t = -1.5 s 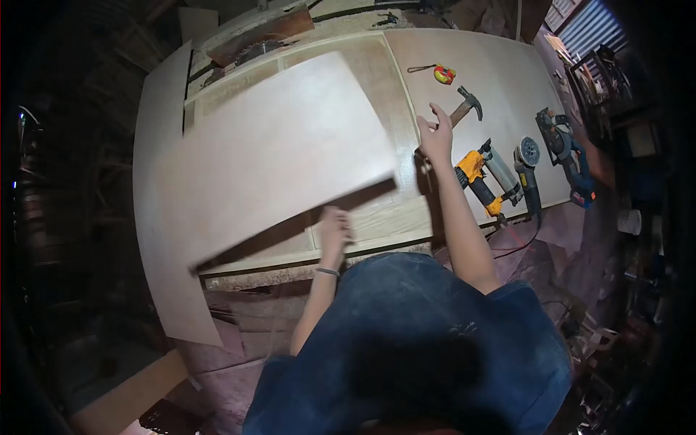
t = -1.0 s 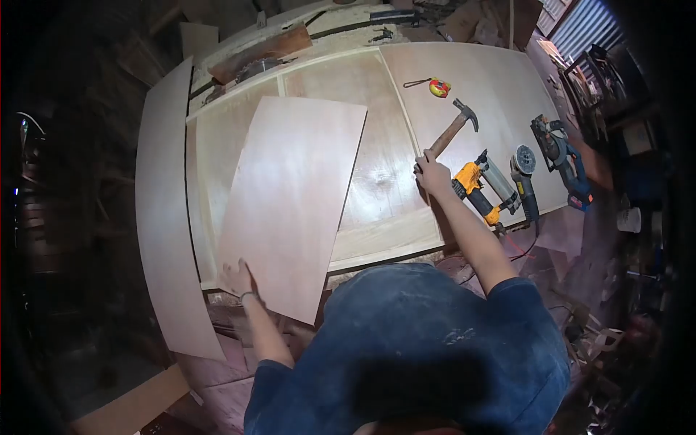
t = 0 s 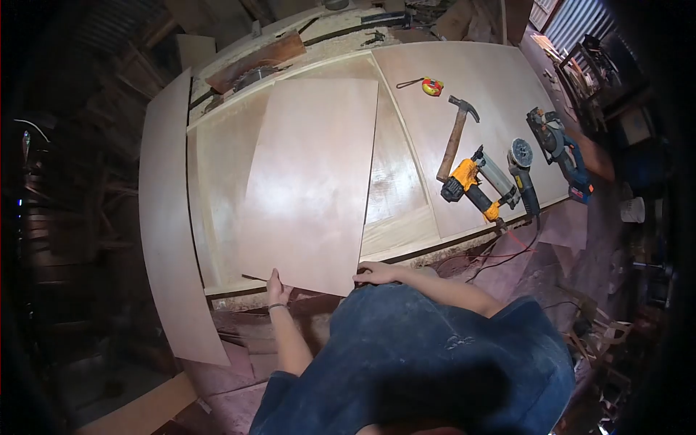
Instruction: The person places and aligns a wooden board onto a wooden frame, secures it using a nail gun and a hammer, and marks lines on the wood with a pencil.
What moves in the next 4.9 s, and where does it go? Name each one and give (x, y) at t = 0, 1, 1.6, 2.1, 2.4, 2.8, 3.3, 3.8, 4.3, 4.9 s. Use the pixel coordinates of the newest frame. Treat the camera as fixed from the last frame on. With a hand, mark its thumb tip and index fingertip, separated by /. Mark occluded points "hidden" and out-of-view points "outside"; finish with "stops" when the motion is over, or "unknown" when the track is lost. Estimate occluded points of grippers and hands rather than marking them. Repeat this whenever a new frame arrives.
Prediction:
pale plywood board: (313, 179) (354, 165) (349, 164) (349, 158) (352, 155) (350, 155) (346, 160) (351, 178) (351, 183) (351, 162)
left hand: (271, 267)/(279, 266) (329, 261)/(304, 250) (315, 249)/(315, 250) (311, 240)/(298, 234) (315, 238)/(302, 232) (317, 239)/(302, 234) (320, 242)/(303, 231) (322, 252)/(303, 232) stops
right hand: (352, 279)/(355, 274) (435, 221)/(435, 212) (432, 210)/(442, 217) (424, 203)/(430, 213) (424, 215)/(431, 205) (412, 255)/(416, 216) (411, 247)/(413, 220) (407, 232)/(412, 216) (426, 213)/(427, 202) (404, 220)/(404, 201)

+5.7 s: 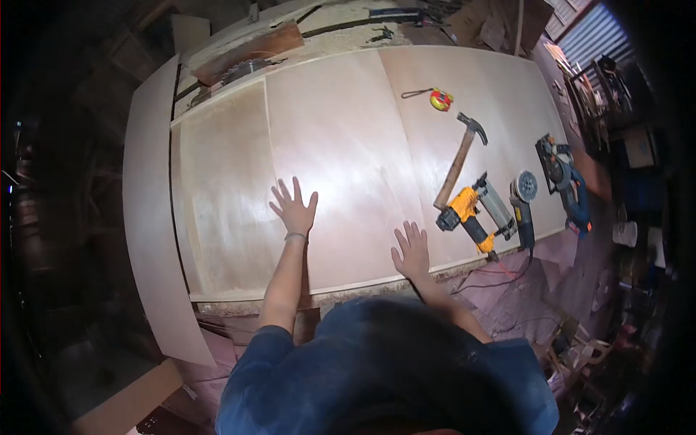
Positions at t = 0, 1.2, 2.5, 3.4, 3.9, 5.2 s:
pale plywood board: (340, 165) (347, 173) hidden (350, 200) (339, 207) (343, 144)
yellow and black nail gun: (472, 213) (472, 213) (455, 285) (447, 288) (434, 287) (399, 250)
left hand: (316, 194)/(293, 178) (399, 264)/(392, 229) unknown
right hand: (394, 249)/(396, 229) (425, 243)/(432, 226) (445, 290)/(445, 293) (439, 290)/(441, 300) (416, 295)/(422, 287) (419, 246)/(429, 226)

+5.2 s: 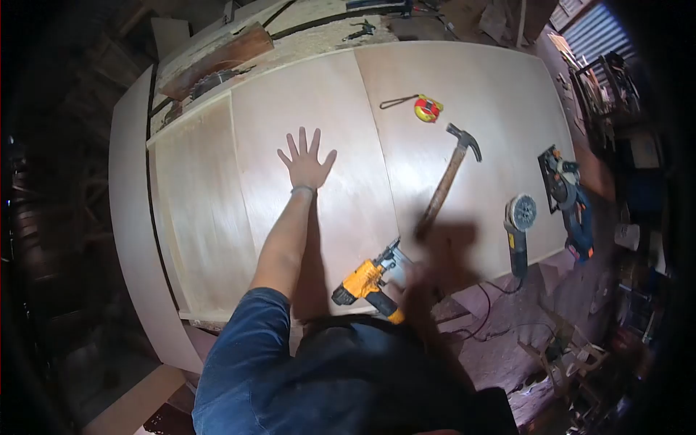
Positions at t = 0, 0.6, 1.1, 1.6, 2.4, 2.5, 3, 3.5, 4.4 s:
pale plywood board: (311, 169) (304, 170) (305, 165) (305, 163) (305, 151) (301, 148) (282, 149) (280, 152) (285, 165)
claw hammer with wooden handle: (448, 177) (448, 177) (448, 177) (446, 185) (252, 139) (233, 144) (227, 148) (223, 151) (319, 138)
left hand: (334, 156)/(316, 133) (291, 166)/(270, 147) (270, 164)/(244, 151) (274, 166)/(251, 149) (265, 166)/(247, 152) (263, 165)/(244, 153) (240, 156)/(238, 149) (247, 161)/(242, 150) (271, 164)/(249, 149)
right hand: (391, 285)/(404, 263) (367, 296)/(385, 269) (369, 297)/(385, 267) (410, 234)/(425, 224) (217, 128)/(220, 126) (207, 136)/(209, 134) (202, 135)/(207, 130) (202, 141)/(203, 138) (287, 125)/(296, 111)

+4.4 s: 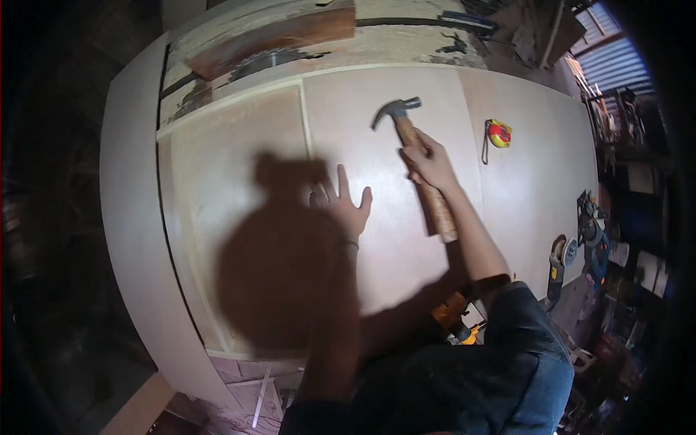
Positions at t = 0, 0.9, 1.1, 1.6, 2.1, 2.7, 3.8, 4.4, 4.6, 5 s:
pale plywood board: (389, 196) (405, 193) (405, 187) (405, 195) (404, 191) (406, 195) (399, 198) (393, 198) (388, 188) (378, 186)
claw hammer with wooden handle: (421, 165) (481, 184) stops
yellow and black nail gun: (455, 313) (463, 310) (491, 298) (507, 75) (484, 66) (480, 57) (341, 50) (365, 44) (378, 48) (388, 49)
left hand: (367, 190)/(339, 167) (362, 196)/(344, 166) (361, 190)/(343, 165) (363, 189)/(341, 165) (365, 189)/(336, 163) (368, 190)/(339, 164) (374, 192)/(344, 167) (364, 191)/(336, 167) (358, 186)/(332, 163) (351, 184)/(326, 163)
right hand: (405, 149)/(407, 131) (453, 328)/(458, 305) (484, 303)/(505, 264) (503, 67)/(499, 69) (477, 57)/(475, 62) (480, 63)/(481, 62) (325, 51)/(330, 51) (354, 50)/(357, 48) (366, 54)/(369, 52) (378, 54)/(382, 53)

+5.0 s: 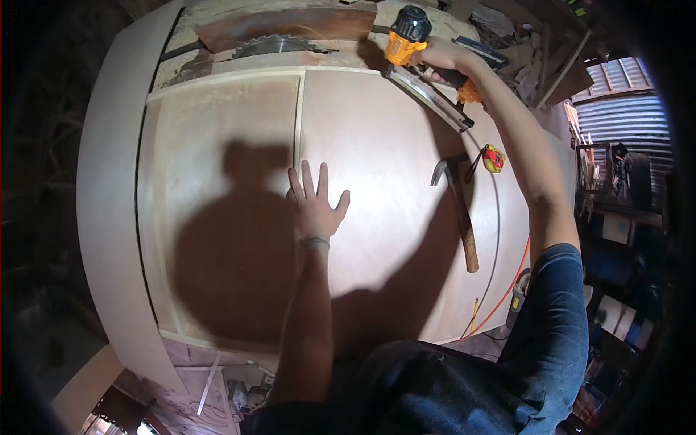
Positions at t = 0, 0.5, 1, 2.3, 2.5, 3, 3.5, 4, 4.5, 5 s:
pale plywood board: (375, 201) (360, 194) (354, 192) (379, 307) (380, 306) (374, 308) (367, 311) (374, 302) stops
yellow and black nail gun: (421, 60) (424, 64) (437, 69) (402, 411) (363, 408) (339, 403) (355, 400) (415, 390) (405, 392) (398, 396)
left hand: (346, 194)/(323, 166) (331, 186)/(311, 157) (323, 180)/(303, 154) (330, 336)/(320, 317) (327, 339)/(306, 316) unknown
right hand: (411, 62)/(413, 62) (417, 66)/(419, 65) (430, 69)/(431, 69) (400, 420)/(401, 408) (364, 419)/(364, 408) (337, 412)/(333, 398) (348, 407)/(353, 394) (410, 394)/(411, 390) (403, 400)/(402, 388) (392, 403)/(393, 391)

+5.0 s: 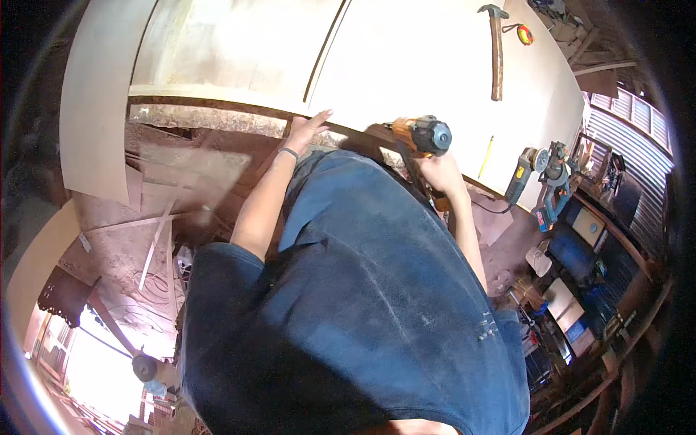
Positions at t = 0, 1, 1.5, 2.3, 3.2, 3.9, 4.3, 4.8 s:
pale plywood board: (397, 60) (409, 68) (404, 50) (415, 29) (419, 32) (415, 28) (413, 25) (428, 19)
yellow and black nail gun: (419, 144) (467, 185) (467, 191) (398, 113) (361, 63) (358, 59) (407, 57) outside
left hand: (330, 111)/(326, 114) (328, 109)/(329, 125) (322, 65)/(309, 61) (335, 37)/(314, 15) (346, 28)/outside unknown
right hand: (412, 149)/(411, 140) (459, 186)/(463, 176) (460, 194)/(460, 190) (390, 119)/(390, 110) (352, 74)/(354, 69) (350, 66)/(356, 58) (397, 60)/(400, 55) outside/(374, 3)

